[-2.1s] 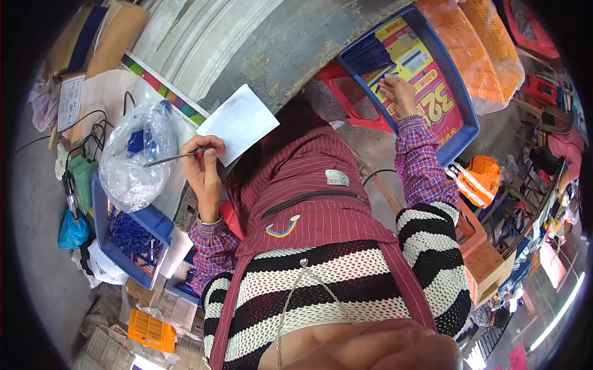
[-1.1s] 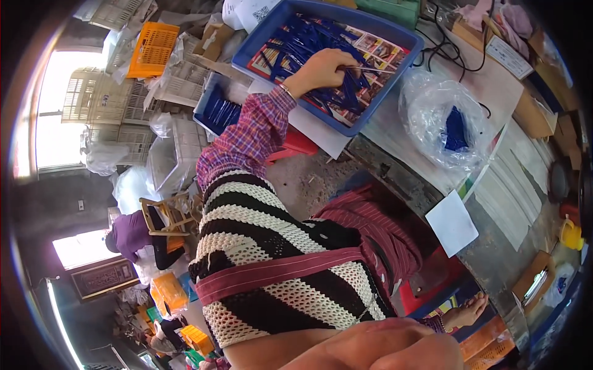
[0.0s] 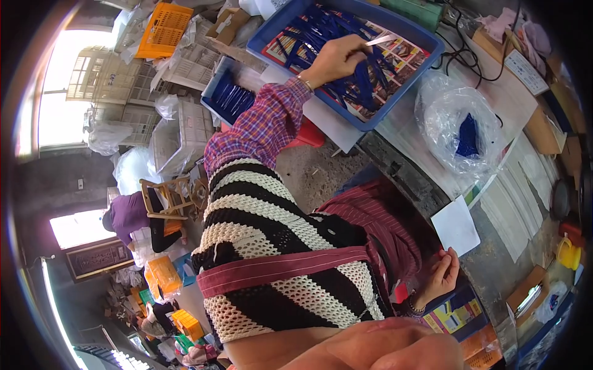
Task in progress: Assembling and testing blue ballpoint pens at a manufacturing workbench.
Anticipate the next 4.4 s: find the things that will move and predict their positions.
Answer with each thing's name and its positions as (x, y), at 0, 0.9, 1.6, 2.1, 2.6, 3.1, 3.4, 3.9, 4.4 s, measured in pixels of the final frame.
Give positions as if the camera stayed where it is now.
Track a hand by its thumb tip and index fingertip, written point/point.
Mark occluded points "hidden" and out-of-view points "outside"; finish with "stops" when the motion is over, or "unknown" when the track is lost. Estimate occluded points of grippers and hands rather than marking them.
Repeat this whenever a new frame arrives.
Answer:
red-handled screwdriver: (372, 43) (466, 128) (476, 129) (478, 130) (471, 180) (451, 224) (446, 229) stops
blue ballpoint pen: hidden (443, 236) (427, 242) (429, 238) (426, 234) (425, 239) stops
small blue pen part: hidden hidden hidden (480, 154) (465, 205) hidden hidden hidden hidden
left hand: (363, 58)/(369, 53) (458, 134)/(468, 132) (465, 139)/(469, 134) (483, 149)/(489, 147) (465, 205)/(467, 203) (438, 223)/(445, 223) stops
right hand: (449, 256)/(451, 247) (437, 242)/(434, 233) (425, 245)/(424, 234) (426, 241)/(426, 231) (425, 236)/(424, 225) stops

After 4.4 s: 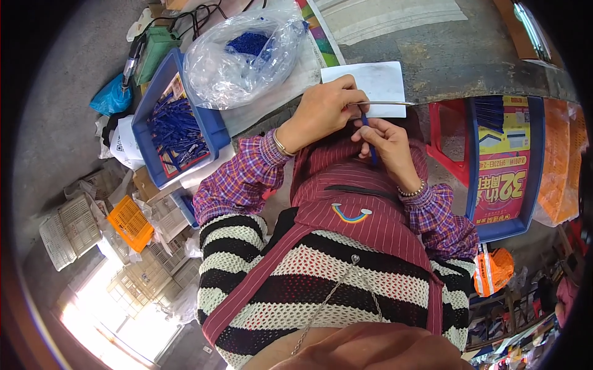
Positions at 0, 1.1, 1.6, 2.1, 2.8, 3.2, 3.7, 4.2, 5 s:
red-handled screwdriver: (369, 103) (367, 100) (371, 111) (349, 104) (330, 93) (258, 182) (366, 109) (370, 121) (324, 73)
left hand: (356, 112)/(362, 105) (355, 112)/(359, 105) (353, 111)/(358, 107) (353, 107)/(359, 103) (356, 105)/(359, 101) (336, 145)/(345, 140) (347, 112)/(360, 105) (353, 112)/(362, 109) (350, 96)/(353, 92)

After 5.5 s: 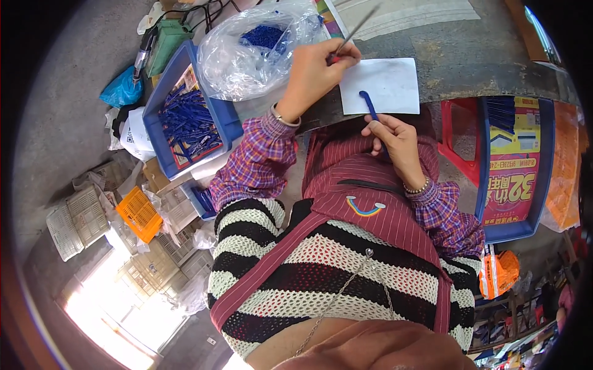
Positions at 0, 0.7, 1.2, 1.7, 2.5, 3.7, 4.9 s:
red-handled screwdriver: (345, 43) (364, 83) (372, 91) (373, 98) (371, 92) (333, 98) (319, 74)
left hand: (353, 61)/(356, 57) (359, 99)/(364, 93) (362, 108)/(365, 100) (359, 107)/(363, 103) (360, 107)/(367, 99) (362, 108)/(365, 104) (351, 90)/(353, 80)

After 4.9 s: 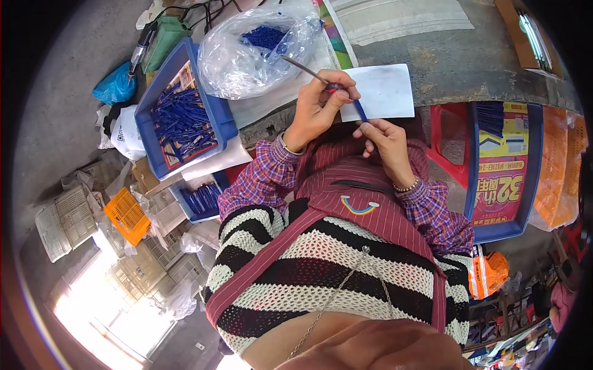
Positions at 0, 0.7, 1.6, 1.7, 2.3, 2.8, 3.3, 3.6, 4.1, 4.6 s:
red-handled screwdriver: (317, 77) (326, 83) (316, 96) (311, 93) (309, 84) (315, 90) (321, 97) (343, 79) (348, 78) (353, 88)
blue ballpoint pen: (364, 118) (366, 119) (363, 119) (363, 119) (367, 122) (367, 124) (361, 120) (375, 118) (376, 121) (395, 127)
left hand: (348, 94)/(350, 84) (348, 98)/(350, 90) (344, 104)/(347, 99) (342, 103)/(344, 97) (338, 99)/(340, 95) (342, 105)/(345, 103) (340, 94)/(343, 90) (361, 91)/(364, 87) (366, 96)/(368, 91) (369, 101)/(373, 99)
right hand: (365, 125)/(358, 125) (372, 123)/(360, 126) (364, 123)/(358, 125) (364, 123)/(358, 125) (371, 123)/(363, 130) (371, 125)/(366, 134) (363, 126)/(360, 133) (372, 123)/(366, 130) (373, 125)/(365, 132) (394, 129)/(383, 130)

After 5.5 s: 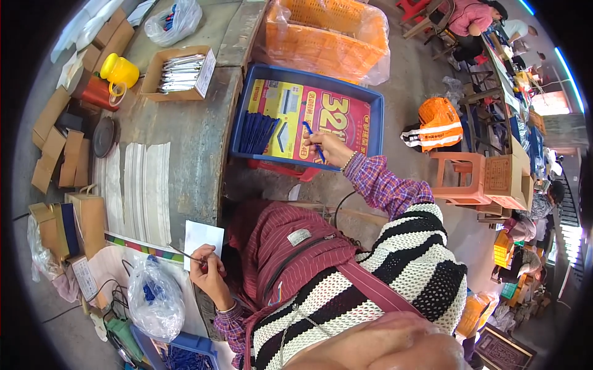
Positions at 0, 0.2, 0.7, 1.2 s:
blue ballpoint pen: (315, 142) (322, 145) (321, 140) (289, 138)
right hand: (309, 139)/(304, 138) (316, 141)/(312, 139) (316, 137)/(316, 136) (287, 134)/(287, 135)

